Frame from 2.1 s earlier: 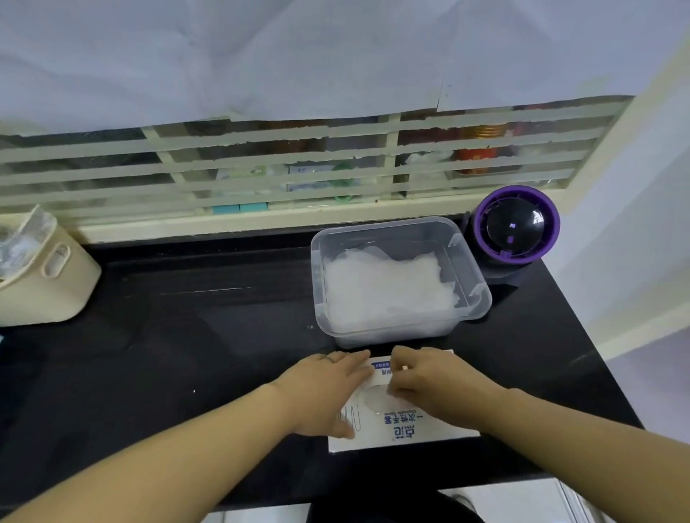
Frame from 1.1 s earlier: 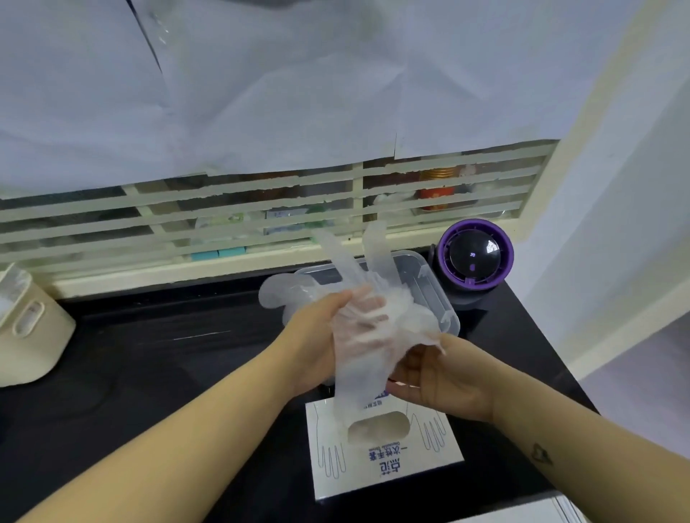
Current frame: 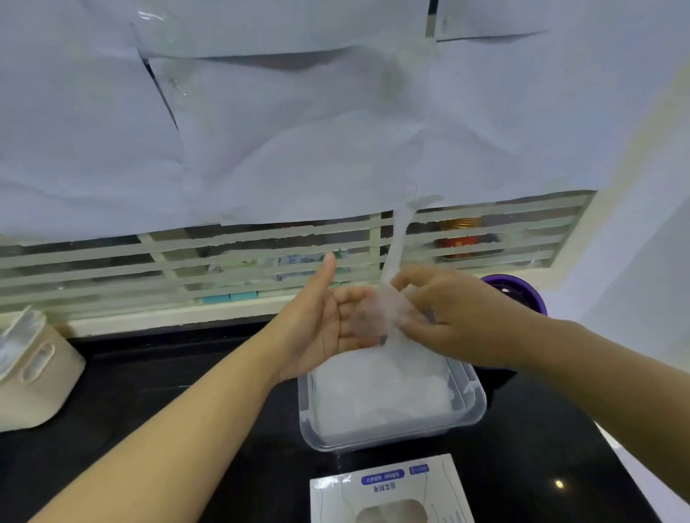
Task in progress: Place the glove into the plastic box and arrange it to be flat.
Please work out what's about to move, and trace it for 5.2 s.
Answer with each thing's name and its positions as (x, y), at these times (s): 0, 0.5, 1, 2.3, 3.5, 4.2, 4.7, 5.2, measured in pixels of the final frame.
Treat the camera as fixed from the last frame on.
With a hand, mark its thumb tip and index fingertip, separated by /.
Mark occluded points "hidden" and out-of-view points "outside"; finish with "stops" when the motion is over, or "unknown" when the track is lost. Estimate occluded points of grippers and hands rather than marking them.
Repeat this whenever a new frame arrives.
clear disposable plastic glove: (386, 315) (365, 297) (377, 338) (377, 385) hidden hidden hidden hidden
clear disposable plastic glove: hidden hidden hidden hidden hidden (399, 376) (372, 357) (371, 345)
left hand: (337, 255)/(387, 294) (391, 289)/(403, 282) (282, 311)/(279, 282) (358, 423)/(355, 356) outside/(364, 473) (379, 392)/(375, 378) (342, 327)/(361, 328) (286, 355)/(292, 334)
right hand: (388, 317)/(404, 340) (413, 352)/(419, 339) (410, 387)/(405, 381) (384, 420)/(388, 354) (415, 515)/outside (415, 389)/(399, 394) (414, 393)/(400, 386) (420, 334)/(411, 346)

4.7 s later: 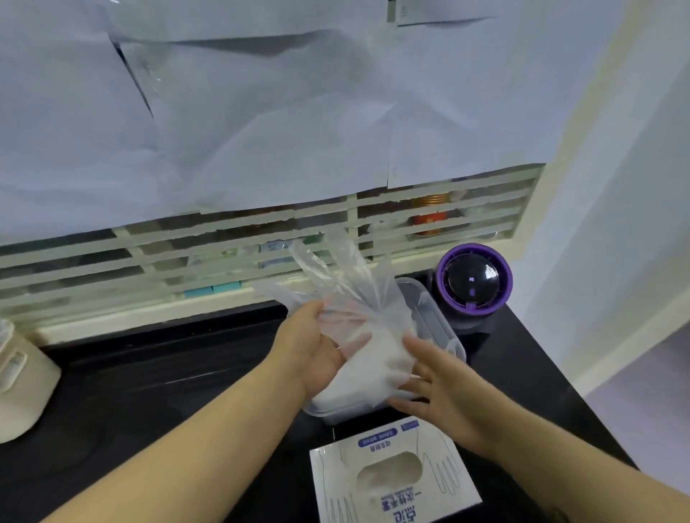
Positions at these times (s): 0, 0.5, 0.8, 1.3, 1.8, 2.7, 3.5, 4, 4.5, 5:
clear disposable plastic glove: (361, 321) (358, 315) (379, 284) (358, 299) (356, 307) (362, 344) (365, 351) (366, 358) (362, 363) hidden
left hand: (330, 298)/(347, 300) (278, 332)/(282, 313) (283, 295)/(300, 286) (267, 264)/(322, 272) (261, 242)/(263, 235) (359, 359)/(362, 359) (343, 353)/(341, 361) (355, 384)/(362, 335) (340, 389)/(360, 341) (344, 388)/(363, 375)
right hand: (403, 343)/(389, 345) (402, 300)/(394, 313) (393, 260)/(389, 264) (399, 325)/(384, 327) (413, 331)/(398, 330) (366, 360)/(351, 328) (366, 380)/(358, 338) (375, 383)/(357, 340) (368, 382)/(358, 338) (397, 467)/(364, 461)

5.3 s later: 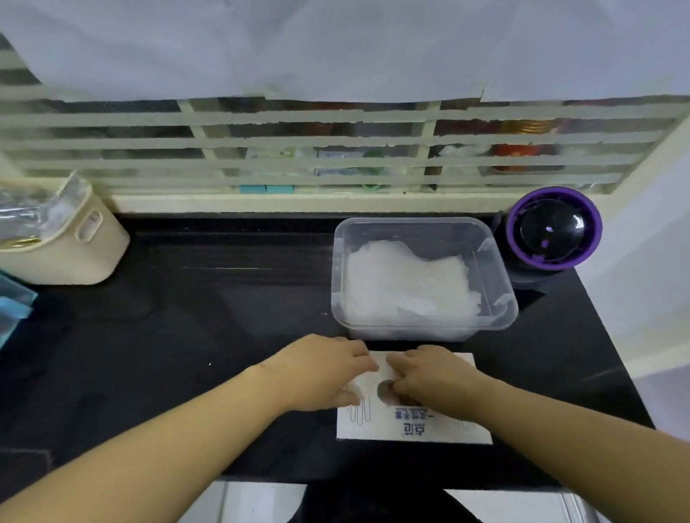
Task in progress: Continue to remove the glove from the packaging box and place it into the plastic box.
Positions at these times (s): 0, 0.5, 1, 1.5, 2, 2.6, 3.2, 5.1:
clear disposable plastic glove: hidden (420, 351) (457, 295) (427, 290) (403, 276) (404, 266) (403, 287) hidden
left hand: (363, 392)/(383, 358) (355, 418)/(376, 355) (450, 259)/(459, 267) (397, 226)/(420, 229) (374, 208)/(401, 211) (352, 194)/(362, 167) (400, 282)/(401, 263) (367, 421)/(383, 353)
right hand: (394, 393)/(381, 386) (444, 305)/(437, 317) (459, 286)/(434, 285) (429, 272)/(450, 213) (474, 216)/(433, 251) (455, 250)/(455, 213) (405, 311)/(413, 260) (396, 405)/(391, 390)

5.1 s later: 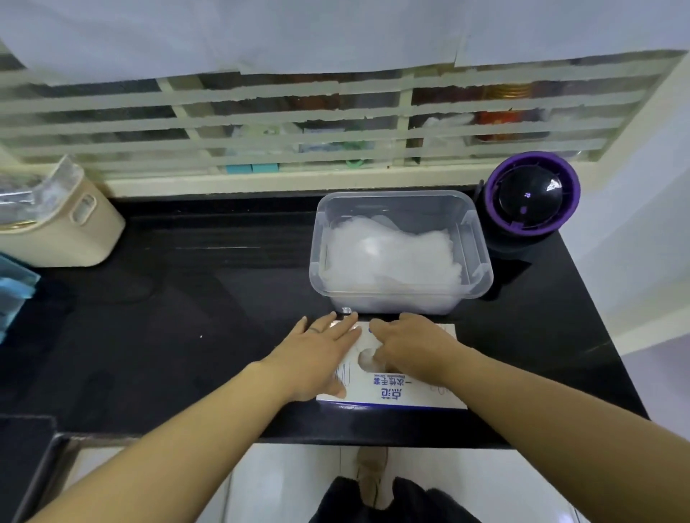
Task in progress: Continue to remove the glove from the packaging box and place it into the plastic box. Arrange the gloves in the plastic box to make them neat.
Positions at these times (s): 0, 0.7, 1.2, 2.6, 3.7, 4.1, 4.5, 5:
clear disposable plastic glove: hidden (399, 325) (405, 248) (379, 210) (369, 226) (385, 243) (388, 256) hidden
clear disposable plastic glove: hidden hidden hidden (286, 259) (268, 229) (304, 260) (346, 286) (319, 265)
left hand: (347, 385)/(364, 321) (343, 387)/(359, 325) (411, 233)/(415, 245) (343, 133)/(374, 190) (350, 151)/(358, 188) (367, 268)/(384, 264) (377, 266)/(372, 252) (383, 227)/(386, 203)
right hand: (375, 370)/(372, 357) (418, 275)/(415, 282) (403, 254)/(386, 258) (428, 190)/(405, 207) (431, 252)/(413, 227) (427, 239)/(414, 223) (394, 297)/(391, 241) (402, 241)/(399, 231)

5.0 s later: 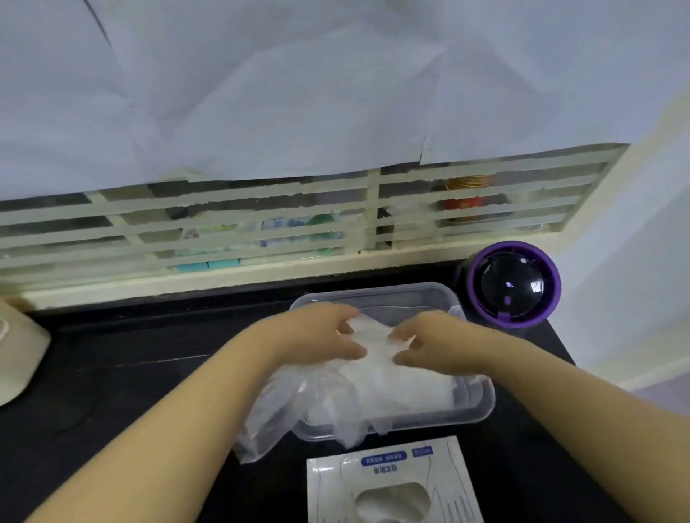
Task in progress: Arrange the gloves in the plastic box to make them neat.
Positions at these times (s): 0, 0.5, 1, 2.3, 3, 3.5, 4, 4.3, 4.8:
clear disposable plastic glove: hidden (361, 339) (366, 305) (447, 250) (346, 278) (341, 268) (384, 259) (388, 261) (350, 295)
clear disposable plastic glove: (296, 399) (319, 328) (319, 287) (268, 333) (293, 426) (293, 412) (271, 436) (289, 432) (230, 363)
left hand: (368, 347)/(366, 308) (322, 262)/(338, 242) (302, 268)/(344, 266) (290, 234)/(301, 231) (315, 281)/(341, 311) (314, 260)/(348, 257) (328, 350)/(345, 354) (354, 357)/(352, 364) (229, 281)/(235, 270)
right hand: (389, 355)/(383, 334) (384, 303)/(382, 294) (380, 330)/(381, 368) (482, 177)/(478, 128) (379, 450)/(364, 420) (394, 286)/(391, 247) (420, 244)/(394, 192) (409, 245)/(380, 190) (339, 257)/(307, 197)

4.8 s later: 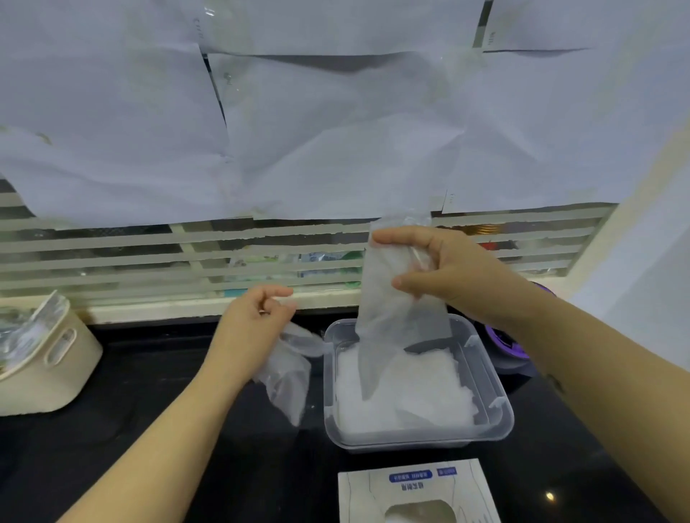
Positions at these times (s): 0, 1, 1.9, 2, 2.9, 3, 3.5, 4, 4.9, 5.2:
clear disposable plastic glove: (397, 307) (403, 364) (400, 384) (399, 385) hidden hidden hidden hidden hidden hidden
clear disposable plastic glove: (287, 367) (298, 365) (343, 381) (344, 383) (379, 275) (376, 280) (429, 303) (433, 324) (414, 382) (422, 391)
left hand: (290, 298)/(295, 289) (386, 386)/(387, 362) (377, 423)/(382, 360) (377, 421)/(381, 360) (349, 204)/(360, 177) (352, 204)/(358, 194) (362, 284)/(371, 256) (400, 316)/(404, 330) (389, 332)/(409, 337) (409, 335)/(416, 348)
right hand: (389, 278)/(367, 232) (434, 365)/(412, 334) (412, 421)/(395, 360) (413, 421)/(395, 360) (368, 323)/(376, 293) (375, 312)/(373, 305) (473, 273)/(426, 263) (461, 297)/(441, 289) (444, 377)/(409, 362) (480, 379)/(442, 370)

